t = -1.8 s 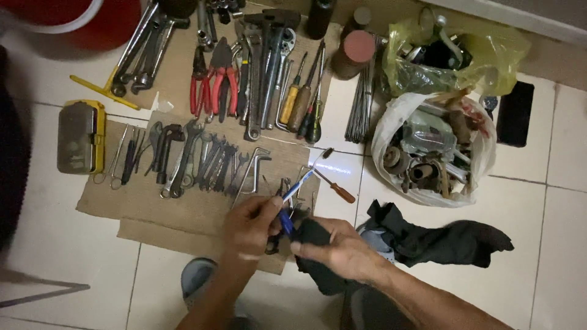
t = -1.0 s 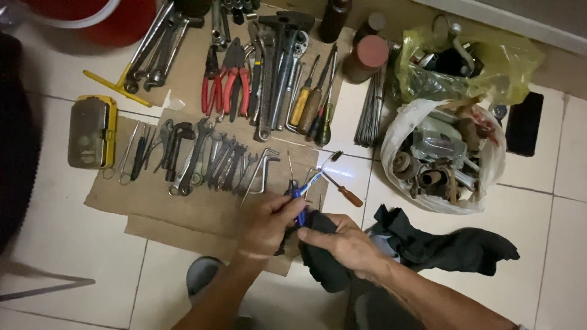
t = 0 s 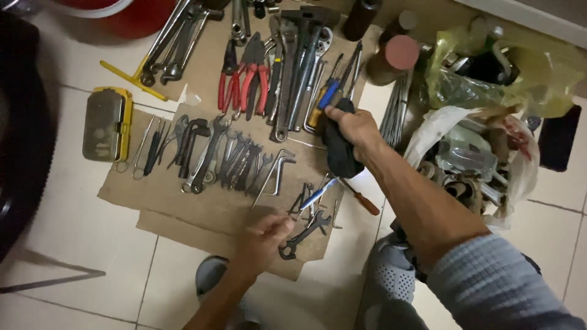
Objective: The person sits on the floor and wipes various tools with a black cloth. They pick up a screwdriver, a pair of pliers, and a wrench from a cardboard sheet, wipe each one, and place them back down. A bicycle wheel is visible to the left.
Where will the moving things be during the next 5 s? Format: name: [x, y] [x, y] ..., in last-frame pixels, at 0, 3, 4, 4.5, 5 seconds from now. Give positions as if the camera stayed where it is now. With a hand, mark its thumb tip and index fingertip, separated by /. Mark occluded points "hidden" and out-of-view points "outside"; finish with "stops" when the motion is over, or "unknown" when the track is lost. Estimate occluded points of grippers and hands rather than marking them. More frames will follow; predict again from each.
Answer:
black cloth: [339, 145] [380, 240] [384, 217] [371, 190] [412, 234]
red-handled wire stripper pliers: [228, 78] [217, 74] [309, 168] [339, 187] [355, 263]
blue-handled screwdriver: [329, 93] [317, 104] stops
left hand: [287, 226]/[290, 222] [223, 105]/[221, 100] [305, 179]/[300, 178] [342, 192]/[335, 207] [369, 259]/[361, 284]
right hand: [331, 112]/[333, 123] [359, 263]/[364, 255] [403, 193]/[377, 190] [381, 177]/[377, 167] [399, 222]/[398, 199]

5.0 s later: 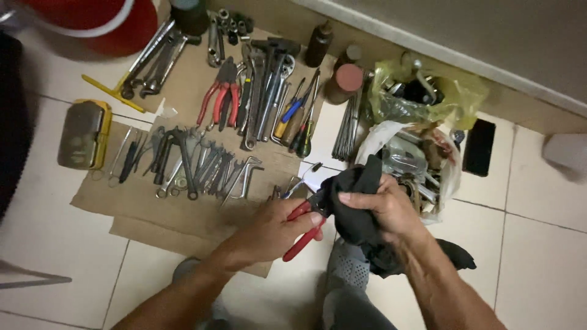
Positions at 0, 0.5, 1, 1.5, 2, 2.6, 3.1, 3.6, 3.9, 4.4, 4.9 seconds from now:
black cloth: [358, 206] [391, 259] outside outside outside outside outside outside outside outside outside
red-handled wire stripper pliers: [310, 213] [290, 315] outside outside outside outside outside outside outside outside outside
left hand: [322, 216]/[317, 236] [317, 329]/outside outside outside outside outside outside outside outside outside outside
right hand: [347, 197]/[346, 181] [419, 231]/[400, 200] outside outside outside outside outside outside outside outside outside

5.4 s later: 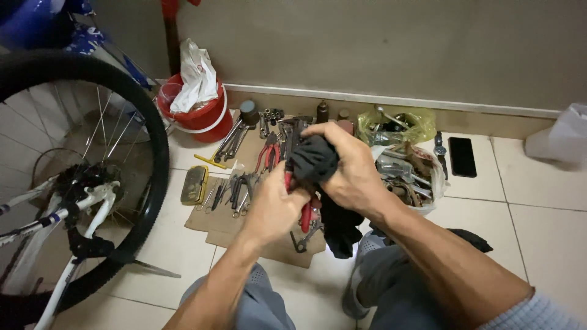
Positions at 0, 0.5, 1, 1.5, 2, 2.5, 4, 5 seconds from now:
black cloth: [323, 179] [340, 186] [336, 192] [334, 174] [303, 173] [305, 179] [319, 178] [329, 201]
red-handled wire stripper pliers: [295, 182] [288, 165] [291, 165] [289, 163] [286, 174] [291, 147] [288, 166] [291, 160]
left hand: [305, 187]/[311, 178] [290, 164]/[295, 165] [275, 153]/[297, 168] [270, 153]/[288, 159] [287, 162]/[298, 157] [283, 155]/[302, 169] [291, 181]/[303, 171] [295, 176]/[307, 166]
right hand: [306, 167]/[299, 134] [309, 170]/[307, 137] [298, 189]/[302, 153] [322, 162]/[323, 146] [296, 163]/[299, 150] [316, 165]/[293, 158] [326, 174]/[310, 158] [308, 167]/[302, 152]

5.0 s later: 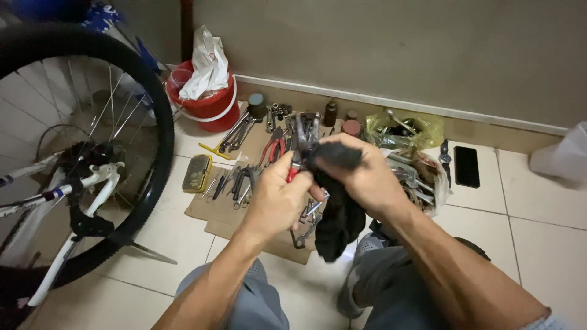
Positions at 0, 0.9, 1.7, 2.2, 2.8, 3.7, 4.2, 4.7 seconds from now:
black cloth: [338, 202] [336, 179] [342, 206] [349, 192] [353, 170] [351, 171] [345, 170] [349, 173]
red-handled wire stripper pliers: [301, 158] [308, 147] [306, 141] [312, 144] [315, 156] [319, 178] [313, 177] [315, 164]
left hand: [304, 174]/[317, 165] [294, 156]/[310, 169] [294, 145]/[306, 162] [303, 155]/[312, 152] [300, 159]/[308, 156] [306, 163]/[314, 170] [323, 187]/[324, 167] [304, 164]/[319, 166]
right hand: [319, 165]/[313, 150] [317, 154]/[323, 124] [329, 153]/[323, 149] [347, 142]/[346, 132] [345, 120]/[352, 99] [330, 144]/[318, 109] [322, 144]/[338, 116] [329, 155]/[335, 132]

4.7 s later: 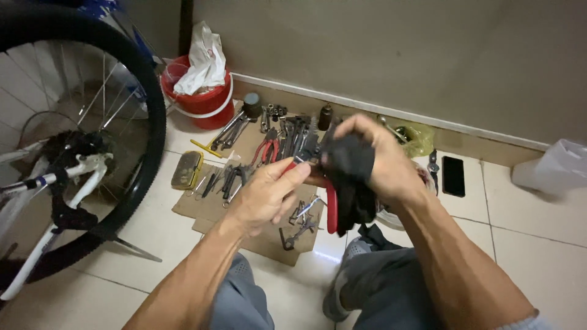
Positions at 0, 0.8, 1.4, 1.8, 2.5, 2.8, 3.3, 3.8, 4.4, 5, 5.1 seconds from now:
black cloth: [349, 176] [335, 187] [338, 181] [335, 223] [316, 192] [315, 201] [330, 169] [350, 208] [338, 186] [332, 195] [327, 197]
red-handled wire stripper pliers: [314, 167] [307, 142] [305, 140] [304, 138] [292, 134] [281, 130] [301, 139] [309, 152] [310, 163] stops
left hand: [304, 166]/[318, 169] [298, 151]/[306, 175] [296, 152]/[308, 170] [295, 146]/[300, 164] [297, 146]/[301, 151] [279, 143]/[289, 142] [284, 144]/[300, 160] [304, 160]/[307, 160] [334, 182]/[320, 176] [336, 175]/[325, 169] [332, 172]/[320, 169]
right hand: [331, 158]/[335, 137] [314, 179]/[317, 146] [321, 164]/[320, 151] [313, 189]/[317, 155] [312, 198]/[314, 162] [306, 200]/[311, 157] [323, 160]/[329, 143] [323, 163]/[327, 165] [358, 122]/[330, 137] [358, 130]/[338, 143] [369, 134]/[334, 148]

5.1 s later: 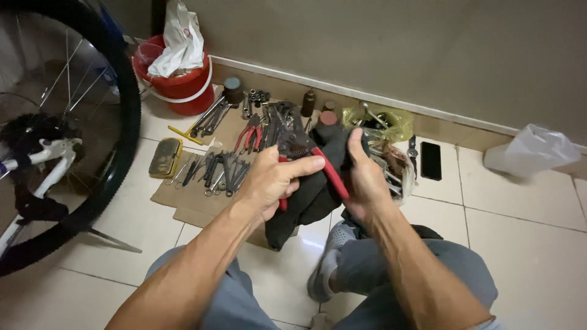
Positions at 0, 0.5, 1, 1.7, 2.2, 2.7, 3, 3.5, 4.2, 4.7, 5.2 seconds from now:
black cloth: [316, 188] [344, 169] [336, 189] [338, 223] [328, 201] [328, 197] [325, 232] [317, 195] [356, 188] [316, 156] [329, 172]
red-handled wire stripper pliers: [299, 149] [303, 164] [304, 159] [319, 153] [313, 146] [315, 141] [311, 136] [301, 127] [286, 132] [283, 126] [294, 127]
left hand: [322, 163]/[310, 159] [325, 186]/[305, 180] [322, 177]/[309, 165] [308, 160]/[311, 166] [304, 149]/[306, 155] [308, 145]/[309, 151] [302, 138]/[305, 143] [303, 134]/[290, 132] [278, 131]/[282, 143] [274, 126]/[286, 129] [280, 126]/[289, 136]
right hand: [361, 123]/[324, 137] [332, 162]/[339, 149] [365, 181]/[344, 165] [348, 174]/[339, 175] [336, 164]/[327, 166] [336, 173]/[333, 171] [339, 172]/[332, 174] [324, 165]/[328, 153] [346, 173]/[363, 157] [313, 159]/[321, 141] [319, 169]/[321, 143]

